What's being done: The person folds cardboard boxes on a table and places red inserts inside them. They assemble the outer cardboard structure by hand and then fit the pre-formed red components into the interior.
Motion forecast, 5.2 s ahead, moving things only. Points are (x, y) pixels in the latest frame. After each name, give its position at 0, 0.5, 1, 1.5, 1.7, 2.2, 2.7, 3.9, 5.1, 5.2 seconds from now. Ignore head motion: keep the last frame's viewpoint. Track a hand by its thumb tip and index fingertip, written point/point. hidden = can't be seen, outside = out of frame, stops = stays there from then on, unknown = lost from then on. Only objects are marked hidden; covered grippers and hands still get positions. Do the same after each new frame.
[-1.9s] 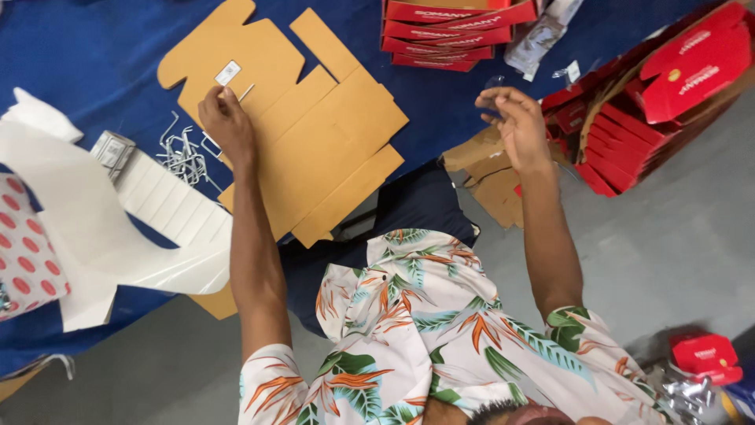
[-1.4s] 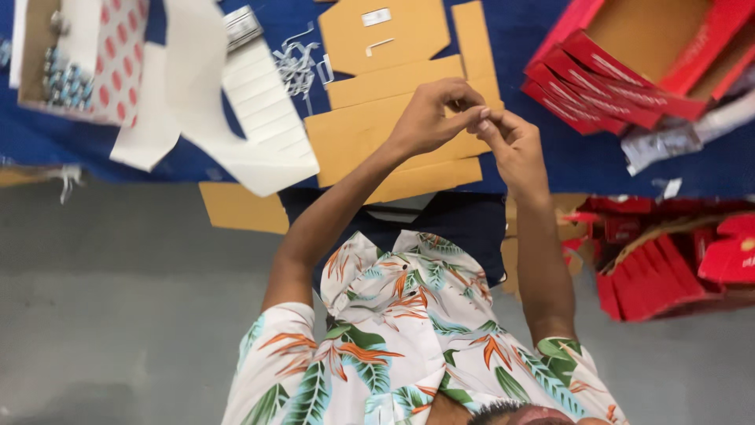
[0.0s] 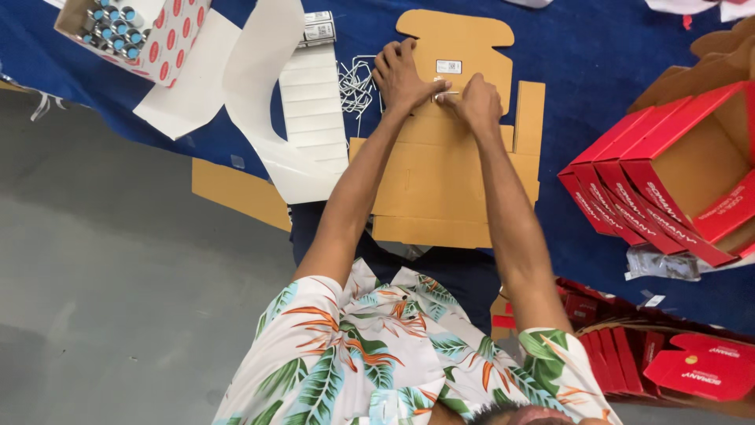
brown and red cardboard box: (446, 148) (446, 148) (446, 149) (455, 155) (444, 156) (462, 171) (452, 160) (452, 157) (446, 147) (445, 145)
left hand: (443, 86)/(411, 45) (443, 88)/(415, 47) (418, 72)/(421, 60) (417, 156)/(412, 118) (412, 145)/(412, 119) (418, 192)/(433, 146) (417, 210)/(431, 130) (426, 205)/(428, 134) (432, 202)/(427, 116) (439, 200)/(427, 116)
right hand: (438, 105)/(470, 95) (436, 104)/(473, 92) (446, 242)/(462, 180) (462, 223)/(459, 213) (458, 216)/(459, 212) (472, 198)/(469, 183) (487, 206)/(481, 194) (532, 123)/(536, 104) (465, 160)/(483, 153) (464, 157)/(485, 149)

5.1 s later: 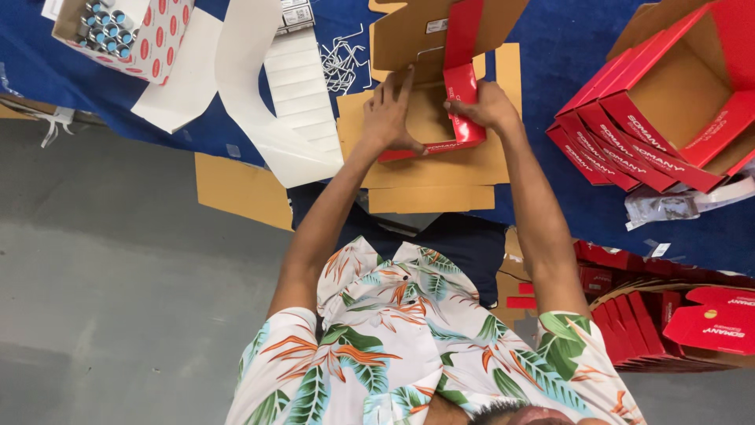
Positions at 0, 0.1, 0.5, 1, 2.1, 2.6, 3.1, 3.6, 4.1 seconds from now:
brown and red cardboard box: (431, 100) (429, 99) (427, 95) (430, 95) (432, 80) (426, 83) stops
small metal hex key: (429, 50) (427, 48) (426, 53) (438, 49) (438, 32) (429, 37) (432, 31) (430, 37) (424, 38)
left hand: (422, 153)/(408, 65) (429, 150)/(408, 65) (446, 146)/(422, 86) (448, 148)/(418, 86) (391, 85)/(390, 59) (385, 86)/(388, 59) (384, 78)/(387, 61) (377, 83)/(373, 70) (370, 57)/(355, 53)
right hand: (450, 108)/(467, 102) (449, 107)/(469, 100) (445, 100)/(457, 97) (463, 102)/(478, 82) (474, 81)/(479, 74) (453, 66)/(463, 76) (389, 155)/(395, 137) (390, 117)/(385, 76) (389, 95)/(387, 72)

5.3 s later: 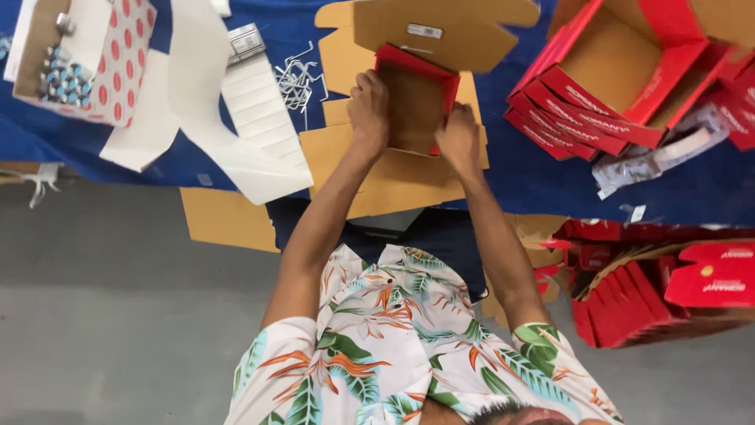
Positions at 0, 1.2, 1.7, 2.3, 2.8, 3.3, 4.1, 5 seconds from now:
brown and red cardboard box: (419, 92) (674, 71) (672, 70) (618, 83) stops
long white label strip: (254, 139) (254, 139) (254, 139) (254, 139) (230, 145) (221, 116) (220, 112) (213, 130)
small barcode sticker: hidden hidden hidden hidden hidden (246, 151) (243, 152) (342, 42)
left hand: (372, 89)/(370, 81) (610, 97)/(612, 59) (606, 88)/(602, 66) (360, 172)/(343, 148) (235, 185)/(237, 187) (216, 135)/(228, 140) (221, 122)/(229, 119) (217, 184)/(203, 174)
right hand: (445, 114)/(452, 108) (745, 91)/(749, 93) (739, 54)/(738, 57) (566, 151)/(557, 145) (287, 189)/(280, 141) (260, 153)/(252, 140) (254, 154)/(245, 154) (352, 36)/outside

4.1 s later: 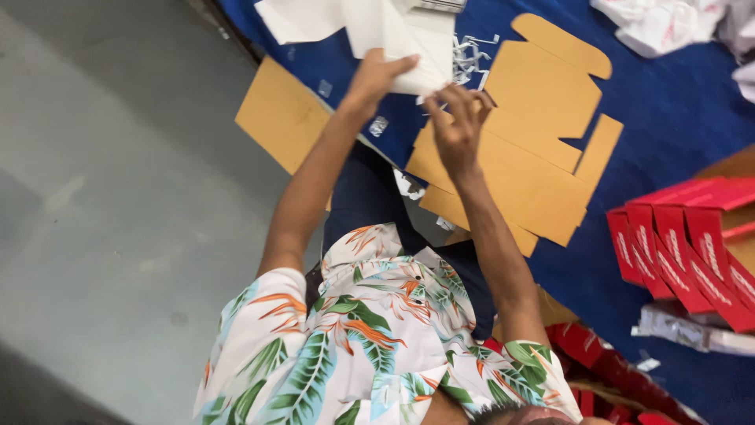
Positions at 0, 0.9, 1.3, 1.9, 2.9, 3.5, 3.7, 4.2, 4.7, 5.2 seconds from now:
small metal hex key: hidden hidden hidden hidden (531, 107) (515, 108) (516, 108) (509, 107) stops
small barcode sticker: (427, 98) (530, 66) (538, 64) (543, 83) stops
piece of clear tape: hidden hidden hidden hidden hidden hidden hidden hidden (629, 318) (590, 297)
left hand: (417, 58)/(416, 59) (391, 107)/(385, 91) (452, 89)/(457, 56) (450, 65)/(453, 62) (530, 108)/(529, 104) (523, 110)/(519, 107) stops
right hand: (426, 105)/(425, 100) (535, 67)/(576, 38) (547, 61)/(571, 57) (585, 126)/(592, 124) (560, 175)/(575, 172) (680, 350)/(671, 347) (681, 327)/(661, 316) (674, 323)/(664, 315) (656, 334)/(652, 324) (607, 307)/(599, 302)

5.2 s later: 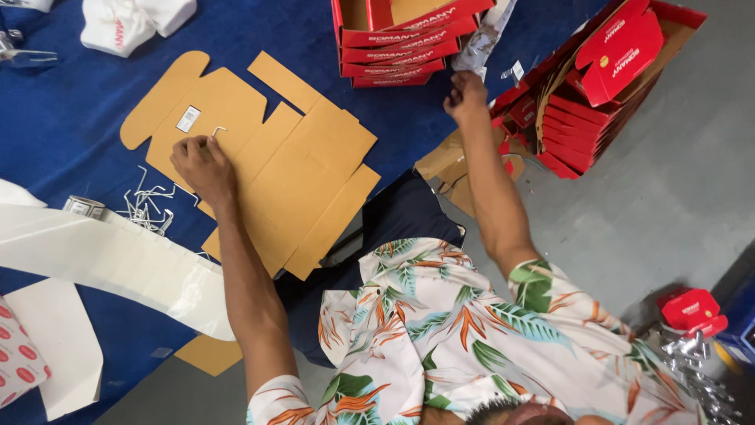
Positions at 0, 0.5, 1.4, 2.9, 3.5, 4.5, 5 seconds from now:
brown and red cardboard box: (265, 163) (265, 163) (265, 163) (265, 163) (265, 96) (276, 109) (264, 105)
small metal hex key: (217, 131) (224, 120) hidden (225, 53) (225, 53) hidden hidden
small barcode sticker: (189, 118) (189, 118) (189, 118) (189, 118) (189, 118) (224, 79) (242, 58)
piece of clear tape: (462, 76) (455, 94) (201, 59) (232, 60) (232, 60) hidden hidden
left hand: (214, 141)/(211, 145) (219, 124)/(204, 119) (178, 58)/(177, 59) (168, 62)/(146, 48) (255, 134)/(223, 115) (287, 170)/(225, 126) (290, 160)/(213, 114)
right hand: (473, 71)/(466, 76) (473, 102)/(454, 108) (202, 66)/(214, 36) (272, 106)/(244, 61) (329, 151)/(320, 144) (342, 97)/(333, 95) (284, 29)/(273, 16)

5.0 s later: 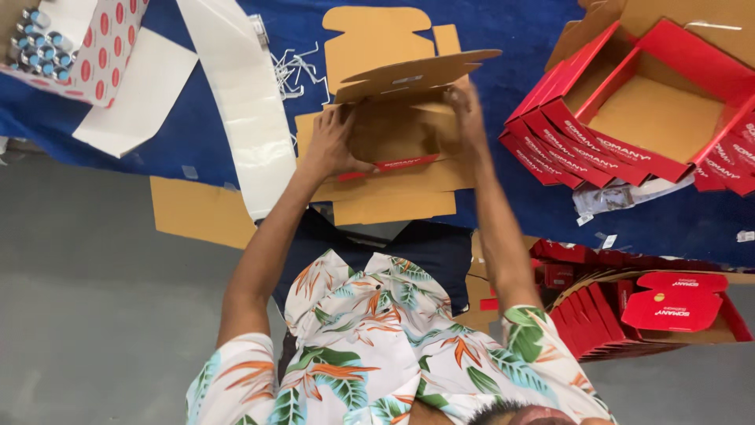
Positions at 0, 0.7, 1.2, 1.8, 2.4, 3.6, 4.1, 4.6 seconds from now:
brown and red cardboard box: (395, 124) (393, 121) (396, 115) (393, 112) (383, 113) (375, 116) (375, 109) (365, 111)
small metal hex key: hidden (393, 84) (388, 73) (391, 71) (387, 59) hidden (380, 56) (385, 52)
small barcode sticker: (407, 81) (405, 70) (394, 52) (402, 49) (397, 28) hidden (390, 29) (397, 23)
left hand: (376, 175)/(359, 98) (380, 174)/(355, 97) (384, 166)/(354, 95) (379, 165)/(350, 94) (380, 166)/(352, 82) (384, 166)/(355, 83) (374, 118)/(348, 91) (333, 109)/(334, 101)
right hand: (458, 93)/(456, 78) (468, 87)/(476, 55) (443, 95)/(468, 89) (437, 70)/(456, 55) (424, 103)/(430, 77) (404, 123)/(420, 109) (423, 115)/(425, 92) (385, 126)/(393, 95)

